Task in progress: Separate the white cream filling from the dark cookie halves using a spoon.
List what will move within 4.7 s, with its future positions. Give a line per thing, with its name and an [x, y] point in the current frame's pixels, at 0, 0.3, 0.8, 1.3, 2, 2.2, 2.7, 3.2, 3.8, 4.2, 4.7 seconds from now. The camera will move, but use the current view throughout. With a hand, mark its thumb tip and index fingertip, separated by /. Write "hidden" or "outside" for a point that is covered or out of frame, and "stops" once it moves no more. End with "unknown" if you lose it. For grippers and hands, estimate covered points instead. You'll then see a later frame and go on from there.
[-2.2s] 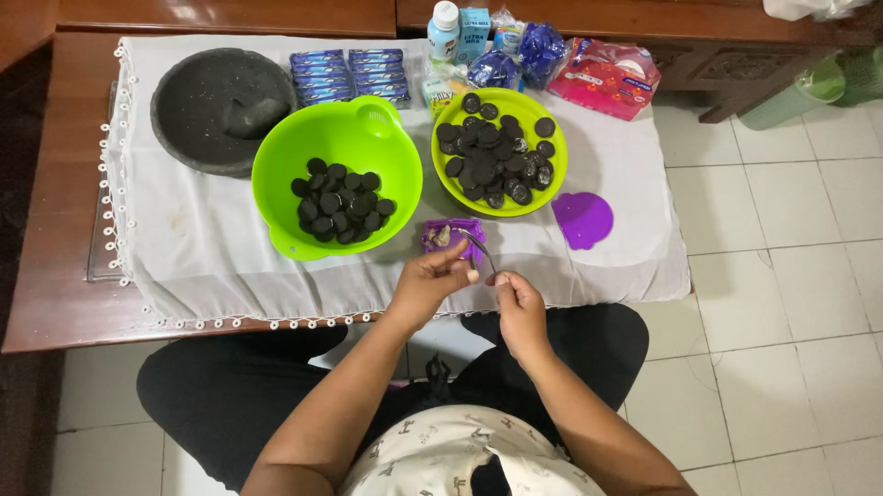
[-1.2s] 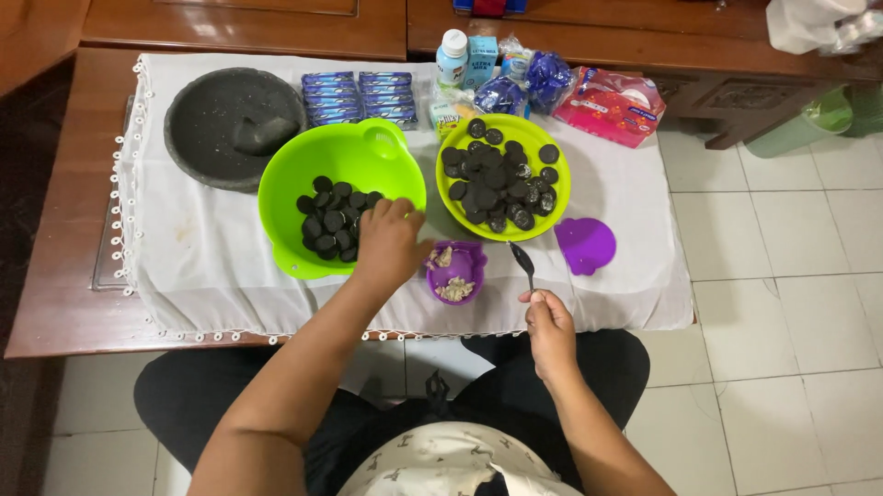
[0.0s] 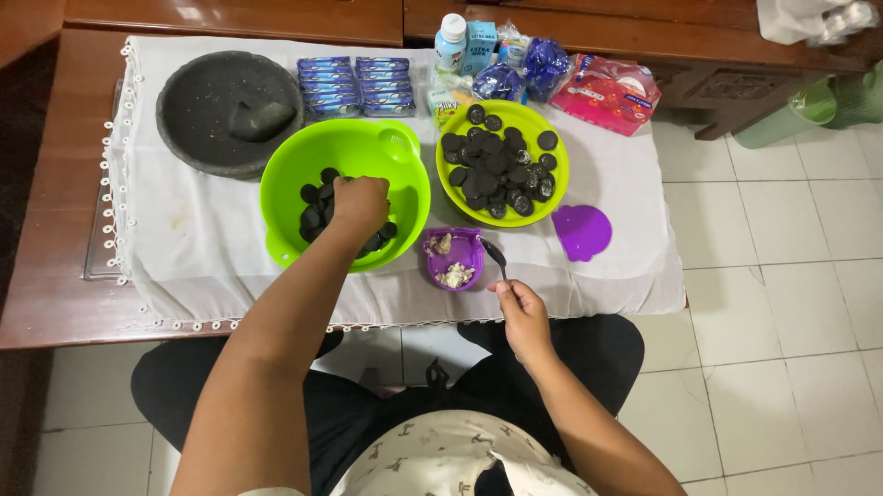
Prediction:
metal spoon: [501, 265] [482, 229] [455, 253] [503, 229] [462, 239] [458, 250] [463, 250] [464, 255] [472, 244] [514, 176] [453, 247]
dark cookie half with cream: hidden [426, 223] [448, 258] [449, 251] [433, 234] [429, 231] [441, 239] [445, 241] [462, 265] [519, 204] hidden
dark cookie half with cream traces: hidden hidden hidden [467, 249] [428, 266] hidden hidden hidden [441, 285] [431, 268] [450, 269]
left hand: [375, 206]/[378, 202] [412, 227]/[411, 210] [454, 263]/[446, 251] [448, 259]/[451, 247] [426, 240]/[436, 230] [430, 243]/[425, 225] [442, 246]/[435, 229] [449, 249]/[440, 229] [457, 254]/[460, 266] [366, 227]/[429, 215] [408, 229]/[449, 226]
right hand: [501, 286]/[489, 286] [463, 258]/[462, 247] [451, 269]/[453, 258] [480, 252]/[481, 249] [479, 264]/[463, 261] [484, 277]/[469, 271] [486, 275]/[471, 269] [486, 282]/[471, 276] [453, 277]/[461, 249] [498, 212]/[516, 188] [450, 286]/[452, 257]

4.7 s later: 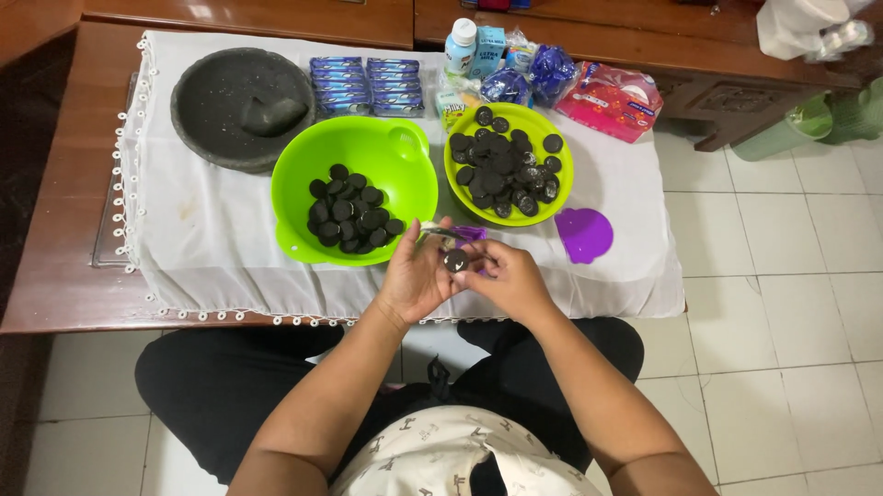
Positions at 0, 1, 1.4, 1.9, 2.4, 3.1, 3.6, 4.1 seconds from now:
metal spoon: [458, 238] [473, 242] [475, 245] [478, 247] [543, 220] [587, 268] [517, 255] [481, 220]
dark cookie half with cream traces: [455, 260] [439, 229] [443, 232] [454, 242] [485, 194] hidden hidden hidden
left hand: [414, 220]/[454, 218] [441, 240]/[435, 218] [444, 242]/[438, 220] [457, 249]/[452, 231] [495, 214]/[479, 178] [417, 127]/[411, 119] [361, 197]/[361, 196] [438, 225]/[436, 215]
right hand: [455, 277]/[458, 248] [500, 266]/[484, 271] [503, 269]/[488, 275] [501, 269]/[485, 275] [562, 250]/[544, 252] [606, 288]/[589, 301] [522, 279]/[501, 291] [463, 258]/[466, 239]

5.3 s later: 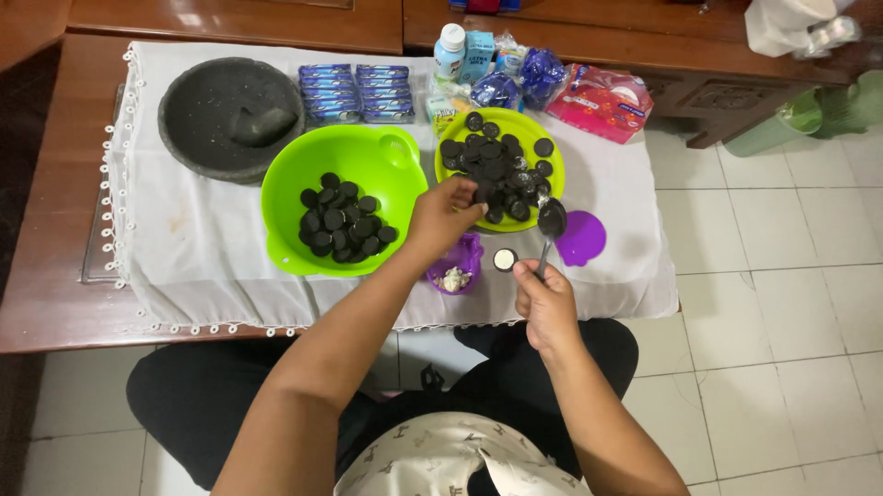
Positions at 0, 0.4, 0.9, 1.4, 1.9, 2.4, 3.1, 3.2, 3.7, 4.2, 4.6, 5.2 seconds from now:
metal spoon: [548, 234] [578, 241] [490, 230] [449, 262] [452, 262] [458, 263] [475, 256] [470, 266] [464, 276] [481, 257] [563, 174] [544, 206]
dark cookie half with cream: [505, 259] [532, 261] [458, 266] [426, 246] [435, 255] [441, 258] [447, 270] [438, 265] [428, 257] [462, 277] [533, 200] hidden
plain dark cookie half: [479, 197] [496, 170] hidden hidden hidden hidden hidden hidden hidden hidden hidden hidden
left hand: [483, 210]/[476, 187] [505, 178]/[504, 158] [461, 281]/[457, 249] [428, 255]/[420, 234] [438, 265]/[428, 243] [445, 270]/[435, 244] [451, 278]/[446, 251] [437, 267]/[434, 248] [435, 269]/[425, 248] [467, 291]/[461, 258] [400, 209]/[392, 182] [356, 203]/[362, 201]
right hand: [514, 265]/[517, 264] [541, 268]/[543, 272] [468, 265]/[475, 277] [477, 294]/[463, 293] [474, 288]/[459, 288] [479, 291]/[464, 293] [494, 285]/[478, 285] [491, 292]/[476, 294] [490, 300]/[477, 301] [485, 283]/[472, 284] [537, 206]/[540, 211] [532, 228]/[530, 222]

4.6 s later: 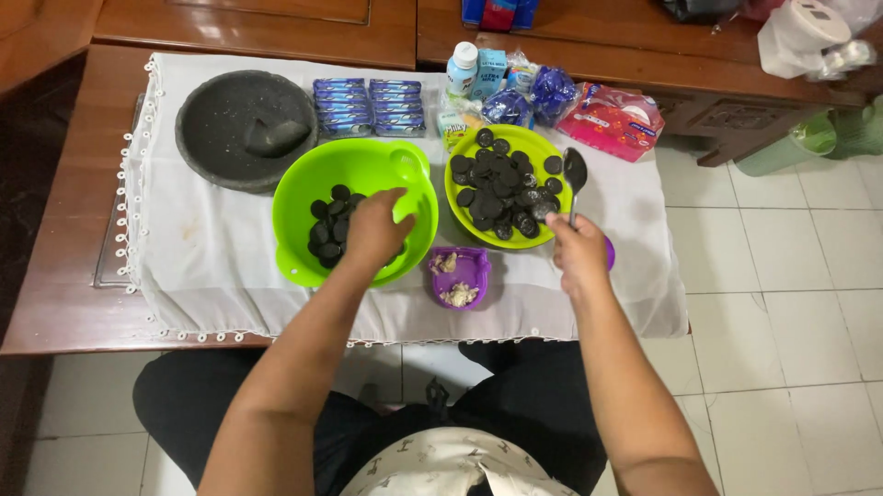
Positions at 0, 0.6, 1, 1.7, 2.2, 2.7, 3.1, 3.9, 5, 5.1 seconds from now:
metal spoon: [575, 186] [555, 217] [526, 258] [455, 248] [510, 226] [574, 234] [587, 239] [458, 276] [472, 273] [472, 273]
dark cookie half with cream: hidden hidden hidden [441, 261] [470, 254] [527, 258] [543, 259] [431, 259] [448, 270] [447, 268]
plain dark cookie half: hidden hidden hidden [440, 259] [444, 264] [484, 162] hidden hidden hidden hidden
left hand: [411, 217]/[404, 190] [366, 210]/[373, 208] [370, 211]/[375, 204] [440, 261]/[436, 252] [448, 275]/[444, 248] [495, 173]/[487, 152] [498, 201]/[494, 181] [436, 273]/[424, 245] [456, 285]/[445, 258] [452, 282]/[442, 252]
right hand: [548, 218]/[552, 222] [543, 239]/[541, 233] [511, 286]/[508, 275] [443, 273]/[444, 262] [479, 260]/[482, 259] [536, 267]/[540, 267] [549, 266]/[554, 271] [482, 310]/[468, 307] [489, 302]/[474, 300] [488, 304]/[474, 302]

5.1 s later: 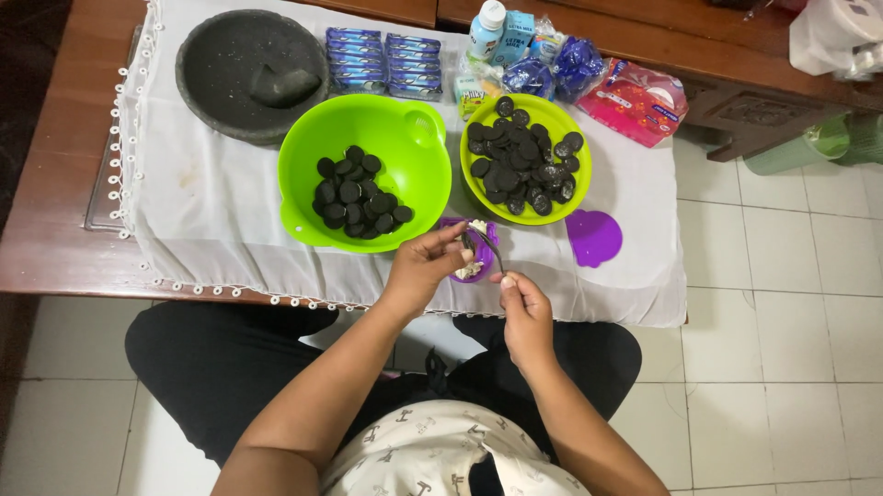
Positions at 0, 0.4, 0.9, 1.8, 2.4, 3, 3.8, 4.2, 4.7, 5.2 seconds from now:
metal spoon: [493, 248] [495, 247] [510, 248] [492, 278] [497, 266] [499, 267] [506, 256] [535, 239] [519, 233] [521, 224]
dark cookie half with cream: [466, 241] [469, 249] [474, 269] [478, 261] hidden hidden [455, 256] [518, 150] hidden hidden
left hand: [471, 256]/[462, 224] [466, 254]/[468, 224] [466, 272]/[483, 244] [483, 261]/[479, 255] [468, 278]/[458, 264] [438, 258]/[436, 254] [453, 254]/[453, 254] [525, 160]/[522, 143] [374, 172]/[372, 164] [440, 158]/[435, 144]
right hand: [506, 281]/[492, 278] [508, 278]/[495, 274] [520, 274]/[505, 274] [512, 303]/[504, 306] [532, 291]/[523, 281] [528, 293]/[520, 282] [530, 286]/[518, 279] [543, 282]/[531, 270] [527, 276]/[517, 269] [517, 259]/[508, 256]

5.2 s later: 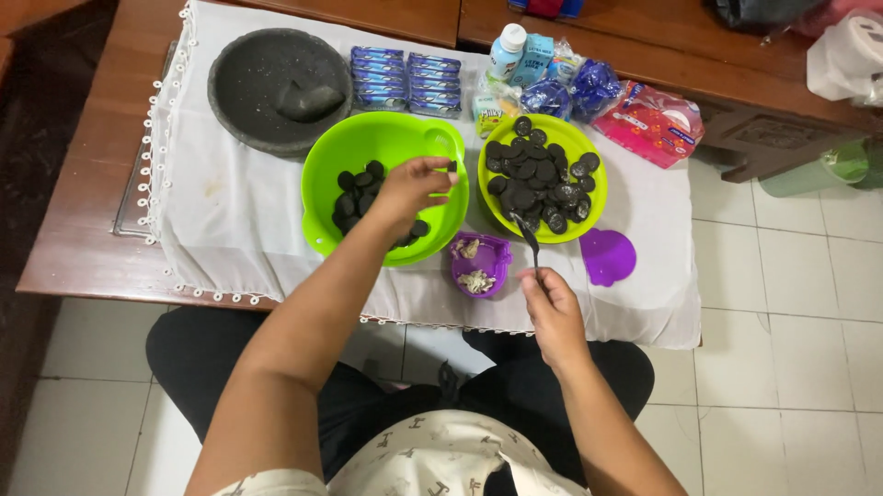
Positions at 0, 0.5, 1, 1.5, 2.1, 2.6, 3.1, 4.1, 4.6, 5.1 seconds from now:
metal spoon: [533, 244] [478, 233] [546, 208] [629, 221] [539, 216] [487, 262] [495, 255] [521, 258] [625, 173] [592, 189]
dark cookie half with cream: [451, 167] [473, 247] [503, 240] [573, 241] [501, 256] [465, 234] [475, 246] [495, 260] [588, 198] hidden
plain dark cookie half: hidden hidden [484, 251] [512, 154] hidden hidden hidden hidden hidden hidden
left hand: [453, 179]/[448, 164] [472, 248]/[470, 242] [481, 255]/[486, 245] [516, 164]/[511, 145] [500, 272]/[500, 239] [472, 254]/[458, 219] [481, 263]/[470, 231] [499, 280]/[491, 246] [406, 201]/[408, 174] [390, 214]/[396, 214]
right hand: [528, 280]/[519, 276] [469, 255]/[474, 251] [519, 236]/[519, 233] [587, 246]/[588, 246] [512, 253]/[513, 261] [510, 294]/[494, 292] [512, 284]/[496, 284] [526, 284]/[511, 290] [595, 202]/[596, 206] [570, 218]/[575, 217]

